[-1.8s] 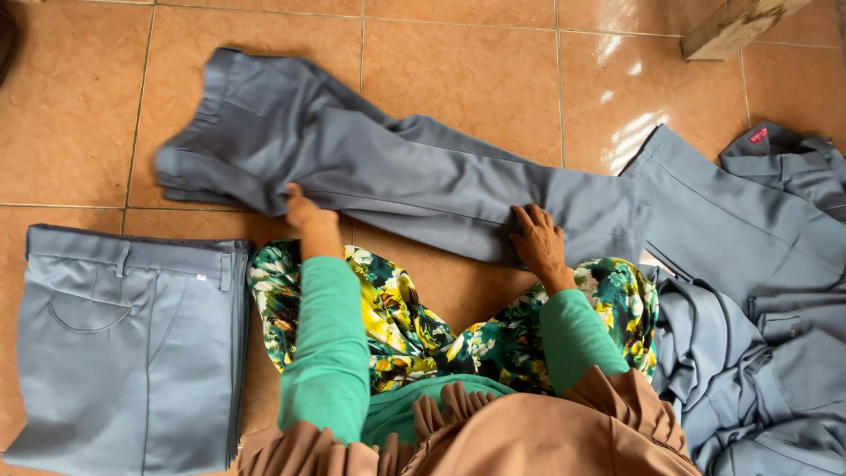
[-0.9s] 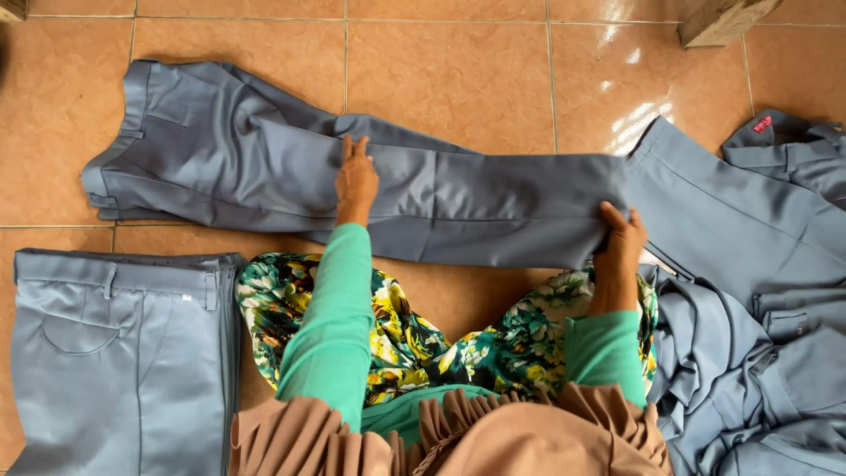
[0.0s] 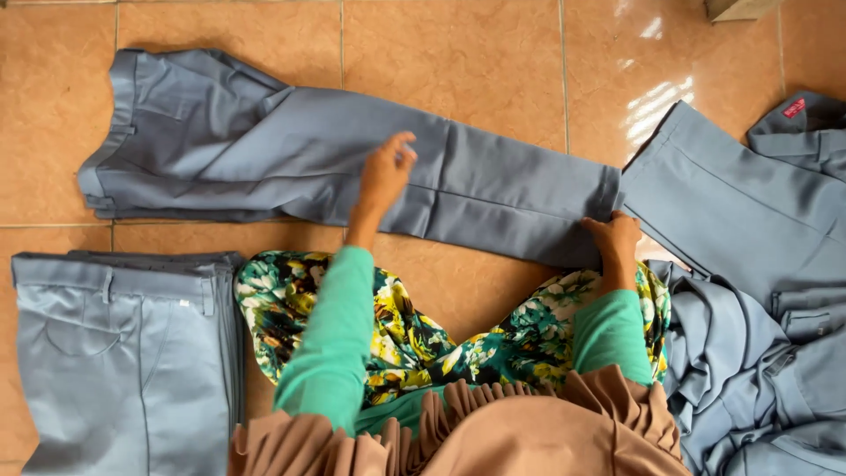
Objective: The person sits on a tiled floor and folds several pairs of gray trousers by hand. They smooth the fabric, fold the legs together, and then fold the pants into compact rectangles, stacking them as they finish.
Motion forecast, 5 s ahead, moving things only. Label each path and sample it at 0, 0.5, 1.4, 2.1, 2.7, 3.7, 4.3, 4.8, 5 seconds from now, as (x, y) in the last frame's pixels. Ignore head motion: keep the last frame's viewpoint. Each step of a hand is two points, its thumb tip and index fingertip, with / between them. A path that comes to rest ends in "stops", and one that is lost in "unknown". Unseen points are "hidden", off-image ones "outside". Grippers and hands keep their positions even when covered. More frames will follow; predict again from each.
gray trousers: (346, 156) (357, 164) (349, 157) (357, 155) (365, 162) (378, 167) (366, 167) (368, 169) (360, 172)
left hand: (411, 154)/(410, 140) (415, 217)/(412, 221) (390, 191)/(387, 194) (396, 201)/(389, 204) (380, 207)/(379, 210) (394, 190)/(401, 201) (392, 218)/(397, 235) (372, 183)/(376, 181) (368, 190)/(365, 201)
right hand: (582, 222)/(607, 219) (635, 165)/(647, 171) (640, 200)/(642, 185) (604, 230)/(623, 204) (684, 177)/(698, 158) (670, 182)/(674, 160) (607, 228)/(627, 224) (621, 193)/(630, 192) (581, 211)/(606, 198)

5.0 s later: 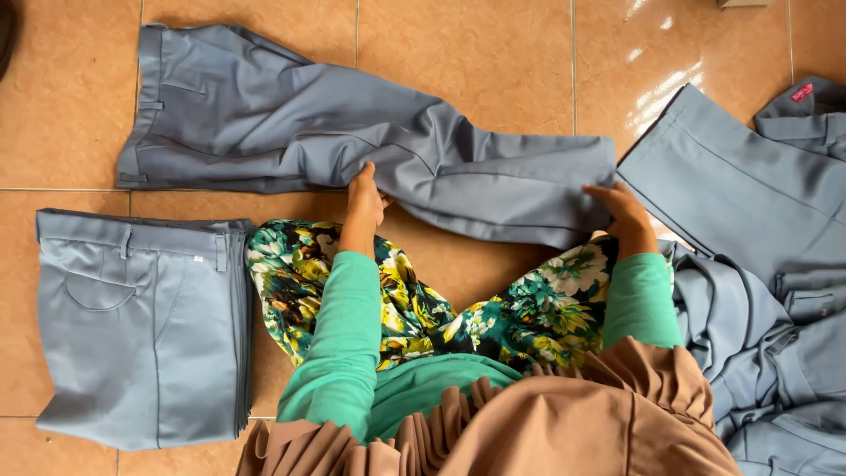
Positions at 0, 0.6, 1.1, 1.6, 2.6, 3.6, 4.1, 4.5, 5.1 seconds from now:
gray trousers: (364, 139) (353, 123) (354, 135) (365, 137) (356, 127) (351, 136) (351, 133) (413, 148) (415, 156)
left hand: (371, 161)/(368, 174) (322, 149)/(330, 163) (463, 214)/(467, 231) (385, 151)/(410, 148) (358, 146)/(345, 156) (337, 172)/(331, 188) (358, 186)/(322, 175) (492, 189)/(491, 168) (573, 250)/(576, 219)
right hand: (580, 186)/(606, 176) (577, 170)/(589, 142) (582, 168)/(616, 144) (653, 182)/(674, 148) (578, 194)/(582, 198) (566, 190)/(586, 190) (562, 184)/(578, 184) (708, 163)/(751, 147) (610, 114)/(650, 73)

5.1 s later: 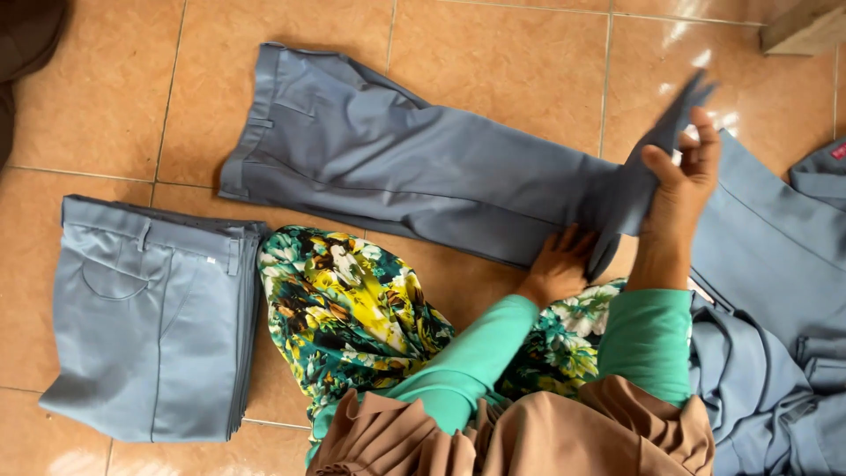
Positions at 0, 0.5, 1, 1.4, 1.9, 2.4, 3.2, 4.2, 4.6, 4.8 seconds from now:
gray trousers: (443, 172) (432, 169) (440, 162) (427, 165) (433, 162) (420, 162) (424, 150) (414, 162) (426, 157) (422, 156)
left hand: (591, 280)/(597, 250) (490, 255)/(493, 257) (295, 160)/(258, 158) (293, 135)/(273, 145) (263, 162)/(232, 149) (347, 103)/(369, 81) (256, 119)/(250, 117) (300, 145)/(300, 144) (474, 199)/(463, 176) (453, 199)/(456, 177)
right hand: (646, 153)/(691, 116) (461, 199)/(473, 171) (460, 242)/(467, 220) (471, 247)/(471, 223) (479, 253)/(465, 242) (459, 125)/(457, 102) (479, 108)/(484, 89) (501, 205)/(490, 196) (602, 214)/(612, 207) (595, 212)/(608, 205)

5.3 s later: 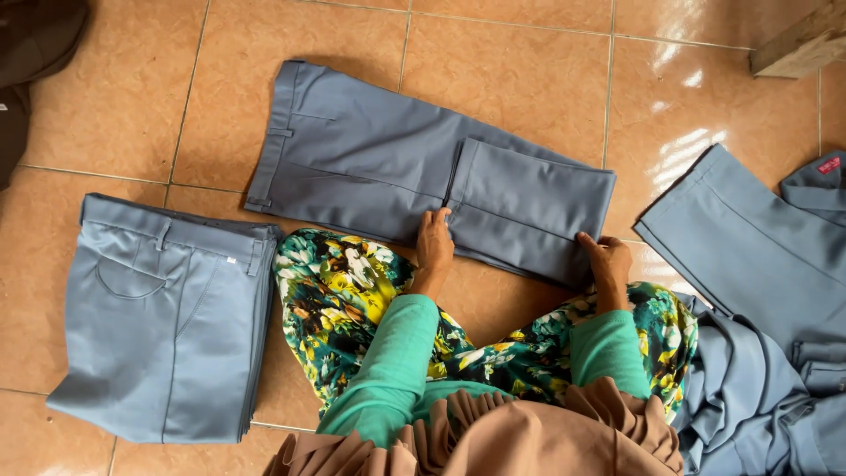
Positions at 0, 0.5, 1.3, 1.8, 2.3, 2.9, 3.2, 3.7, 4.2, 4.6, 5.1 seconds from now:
gray trousers: (430, 172) (422, 176) (476, 188) (494, 197) (507, 193) (491, 197) (487, 197) (483, 193) (482, 190) (482, 192) (491, 198)
left hand: (444, 222)/(448, 211) (434, 243)/(429, 216) (546, 279)/(528, 289) (523, 282)/(518, 286) (448, 209)/(435, 198) (458, 211)/(445, 185) (454, 206)/(436, 180) (449, 205)/(436, 176) (445, 204)/(432, 176) (447, 206)/(433, 182) (439, 233)/(409, 226)
right hand: (579, 235)/(595, 240) (576, 233)/(584, 236) (510, 154)/(512, 152) (533, 242)/(541, 220) (546, 239)/(554, 214) (469, 216)/(475, 192) (541, 180)/(562, 159) (535, 152)/(551, 128) (525, 210)/(537, 185) (521, 242)/(534, 216) (509, 273)/(534, 231)

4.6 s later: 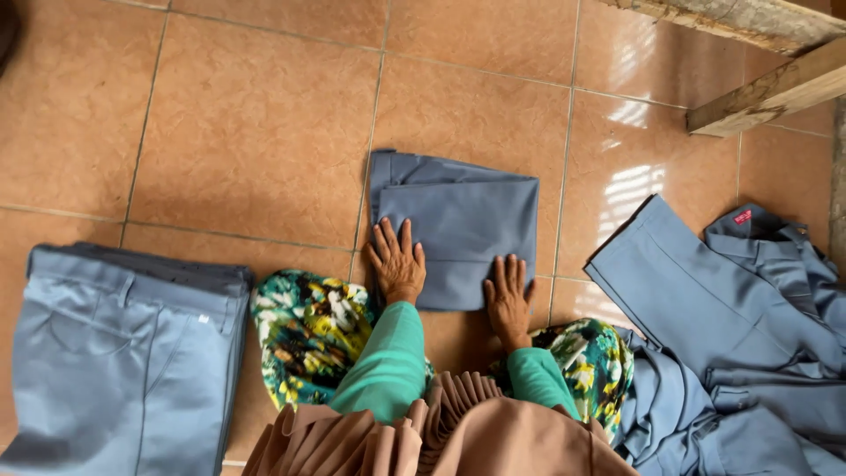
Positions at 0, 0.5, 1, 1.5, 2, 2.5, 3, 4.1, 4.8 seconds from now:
gray trousers: (452, 231) (460, 233) (446, 256) (451, 240) (460, 221) (458, 230) (452, 226) (448, 238) (466, 252)
left hand: (418, 245)/(406, 220) (410, 262)/(380, 254) (427, 287)/(402, 277) (497, 250)/(487, 228) (416, 267)/(411, 271) (421, 273)/(417, 258) (482, 312)/(489, 281) (473, 320)/(455, 322) (443, 325)/(433, 314)
right hand: (488, 280)/(500, 255) (476, 310)/(500, 270) (497, 322)/(492, 279) (487, 295)/(485, 287) (503, 288)/(505, 281) (514, 286)/(526, 271) (487, 233)/(507, 209) (470, 298)/(474, 299) (536, 213)/(542, 217)

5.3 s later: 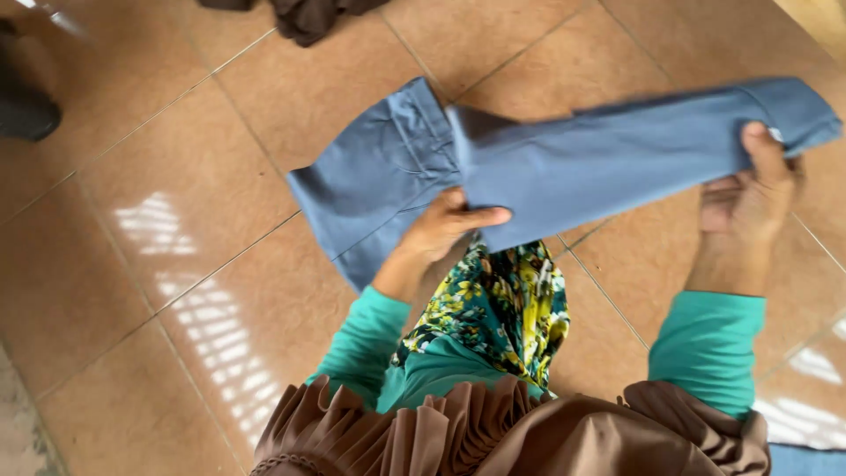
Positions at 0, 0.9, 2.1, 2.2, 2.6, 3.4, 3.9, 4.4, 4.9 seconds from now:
gray trousers: (621, 159) (392, 193) (390, 183) (390, 183) (390, 183) (390, 183) hidden hidden hidden
left hand: (508, 221)/(508, 206) (336, 269)/(311, 261) (490, 185)/(486, 158) (512, 186)/(511, 158) (559, 201)/(559, 175) (709, 353)/(717, 333) outside outside outside
right hand: (742, 129)/(764, 117) (486, 218)/(502, 204) (493, 190)/(500, 161) (515, 192)/(526, 164) (556, 211)/(576, 188) (713, 361)/(743, 363) outside outside outside

